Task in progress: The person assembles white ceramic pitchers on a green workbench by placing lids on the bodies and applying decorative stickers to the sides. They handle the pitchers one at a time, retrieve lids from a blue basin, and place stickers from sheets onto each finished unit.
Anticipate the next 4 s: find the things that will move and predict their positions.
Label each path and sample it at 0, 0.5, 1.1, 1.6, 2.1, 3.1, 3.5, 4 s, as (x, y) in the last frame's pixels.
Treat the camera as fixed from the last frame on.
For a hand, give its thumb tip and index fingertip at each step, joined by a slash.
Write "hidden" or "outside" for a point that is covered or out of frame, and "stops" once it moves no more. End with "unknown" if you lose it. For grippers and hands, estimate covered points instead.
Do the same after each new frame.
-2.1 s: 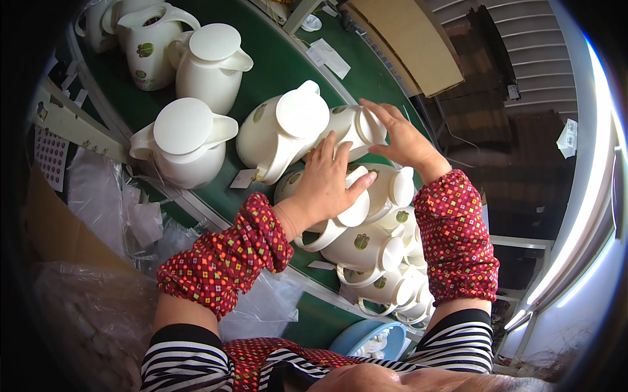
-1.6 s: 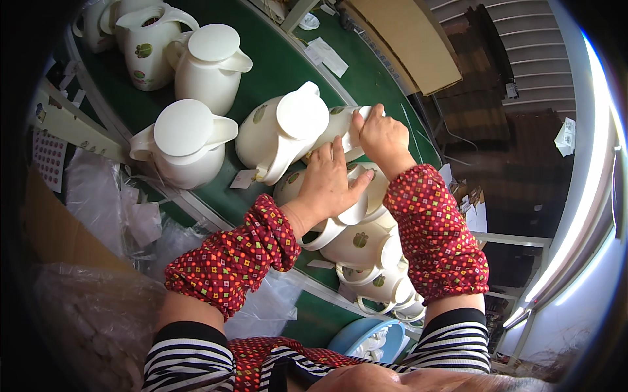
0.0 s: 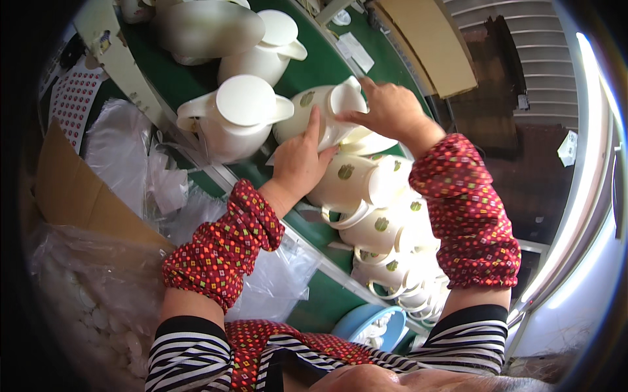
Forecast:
white pitcher with green decal: (235, 122) (235, 122) (235, 122) (233, 129) (237, 130) (244, 137) stops
white screw lid: (245, 100) (245, 100) (245, 100) (250, 104) (251, 108) (254, 116) (257, 120) (262, 116)
left hand: (335, 149)/(314, 105) (331, 155)/(313, 108) (316, 161)/(301, 123) (211, 125)/(210, 83) (236, 143)/(237, 93) (245, 150)/(244, 97) stops
right hand: (343, 118)/(362, 88) (336, 130)/(339, 85) (313, 89)/(345, 83) (255, 129)/(248, 79) (256, 131)/(253, 90) (279, 140)/(240, 110) (264, 155)/(251, 92) (255, 137)/(254, 98)

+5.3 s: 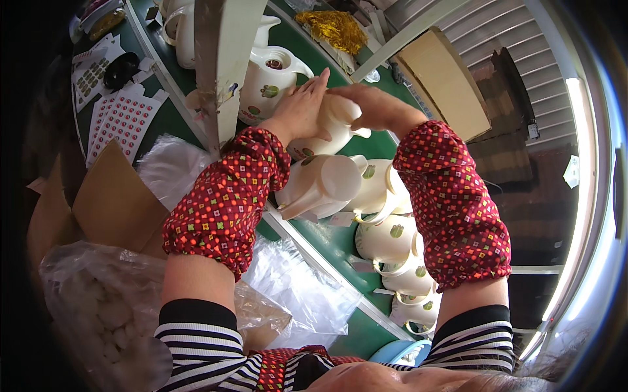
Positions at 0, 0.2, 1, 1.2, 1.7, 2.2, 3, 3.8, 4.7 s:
white pitcher with green decal: (324, 130) (324, 129) (326, 131) (327, 131) (325, 129) (333, 129) (342, 135) stops
white screw lid: (343, 107) (343, 105) (346, 108) (344, 106) (340, 106) (357, 106) (371, 119) stops
white screw lid: hidden hidden hidden hidden hidden hidden hidden (396, 371) (131, 197)
right hand: (348, 122)/(333, 92) (342, 119)/(351, 100) (341, 129)/(342, 92) (326, 110)/(350, 96) (327, 110)/(337, 92) (347, 96)/(367, 89) (404, 377)/(408, 375) (379, 361)/(389, 351) (450, 345)/(445, 303)

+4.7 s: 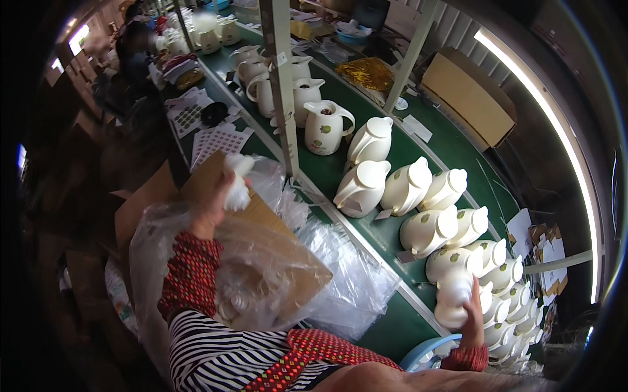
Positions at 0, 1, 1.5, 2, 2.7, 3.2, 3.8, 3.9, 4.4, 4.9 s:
white screw lid: (453, 292) (326, 104) (324, 103) (325, 100) (330, 109) stops
white screw lid: (238, 167) (306, 82) stops
white screw lid: (235, 194) (290, 92) (269, 71) (277, 79) hidden hidden hidden hidden hidden hidden
white screw lid: hidden hidden hidden hidden (308, 146) (316, 165) (228, 386) outside outside outside
white screw lid: (450, 314) (343, 119) (345, 117) (341, 110) (345, 223) (344, 315) (333, 360) (315, 371) outside (158, 362)
left hand: (230, 170)/(244, 166) (297, 86)/(298, 94) (275, 63)/(259, 61) (283, 75)/(273, 62) (294, 201)/(289, 179) (319, 178)/(321, 171) (231, 366)/(237, 352) (228, 390)/(237, 384) outside outside
right hand: (463, 303)/(465, 271) (329, 95)/(330, 105) (319, 109)/(325, 94) (321, 99)/(328, 91) (328, 154)/(328, 145) (347, 315)/(335, 312) (339, 360)/(326, 347) (319, 376)/(307, 357) outside/(169, 387) (155, 361)/(160, 355)

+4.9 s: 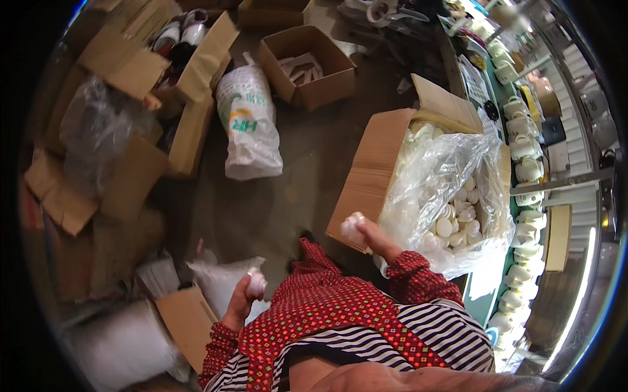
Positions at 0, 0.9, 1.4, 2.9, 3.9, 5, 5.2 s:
white screw lid: (255, 284) (334, 46) (354, 5) (528, 127) stops
white screw lid: (354, 228) (416, 89) (413, 115) (542, 148) (538, 156) stops
left hand: (244, 275)/(259, 275) (240, 73)/(249, 82) outside/(353, 10) (523, 129)/(530, 132) (518, 147)/(518, 147) stops
right hand: (356, 226)/(353, 221) (417, 88)/(411, 91) (421, 117)/(410, 116) (538, 146)/(545, 147) (528, 146)/(534, 153) (530, 149)/(534, 153) (533, 154)/(531, 146)

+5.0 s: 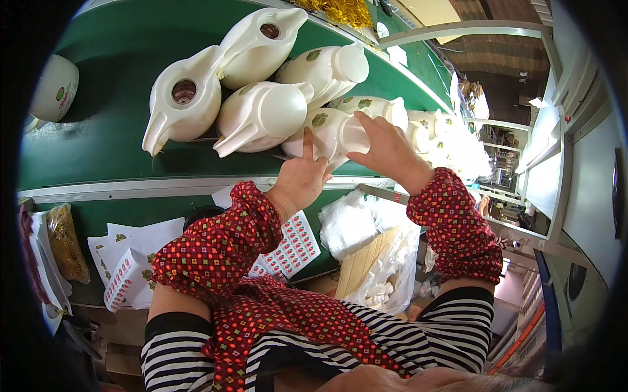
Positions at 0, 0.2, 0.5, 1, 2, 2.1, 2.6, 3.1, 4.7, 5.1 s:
white pitcher with green decal: (322, 137) (324, 136) (324, 137) (324, 137) (324, 136) (326, 137) (325, 137) (335, 138) (340, 134) (340, 134)
left hand: (327, 177)/(318, 166) (328, 178)/(319, 167) (329, 178)/(321, 168) (330, 176)/(321, 167) (327, 178)/(319, 165) (329, 178)/(321, 166) (326, 175)/(318, 165) (338, 171)/(342, 140) (373, 158)/(375, 149) (371, 157)/(373, 149)
right hand: (354, 155)/(357, 117) (368, 149)/(344, 131) (365, 154)/(342, 130) (360, 149)/(373, 110) (339, 148)/(359, 120) (342, 155)/(352, 121) (339, 146)/(356, 118) (372, 113)/(391, 107) (394, 137)/(398, 105) (383, 123)/(405, 114)

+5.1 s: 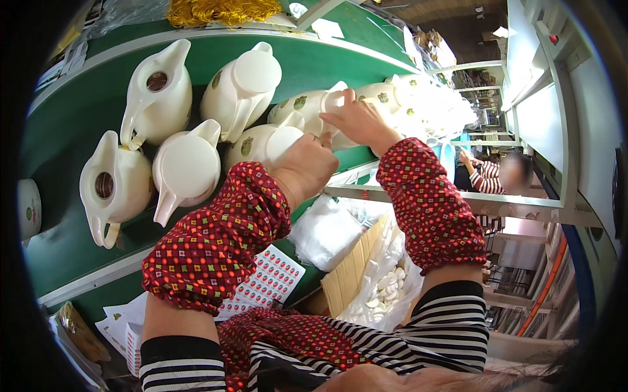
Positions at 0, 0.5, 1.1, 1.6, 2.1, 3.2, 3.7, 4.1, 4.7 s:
white pitcher with green decal: (309, 114) (319, 111) (323, 118) stops
white screw lid: (257, 72) (257, 72) (257, 72) (257, 72) (257, 72) (257, 72) (257, 72) (276, 73) (280, 73)
left hand: (317, 164)/(317, 153) (322, 166)/(320, 152) (360, 165)/(370, 146) (356, 168)/(357, 159) (354, 169)/(355, 162) (361, 173)/(368, 155) (269, 150)/(262, 111) (277, 152)/(267, 115) (275, 150)/(270, 114)
right hand: (321, 118)/(348, 97) (361, 227)/(365, 227) (382, 132)/(373, 108) (380, 128)/(385, 104) (380, 135)/(377, 104) (405, 151)/(410, 145) (296, 126)/(266, 93) (291, 82)/(257, 48) (293, 95)/(266, 59)

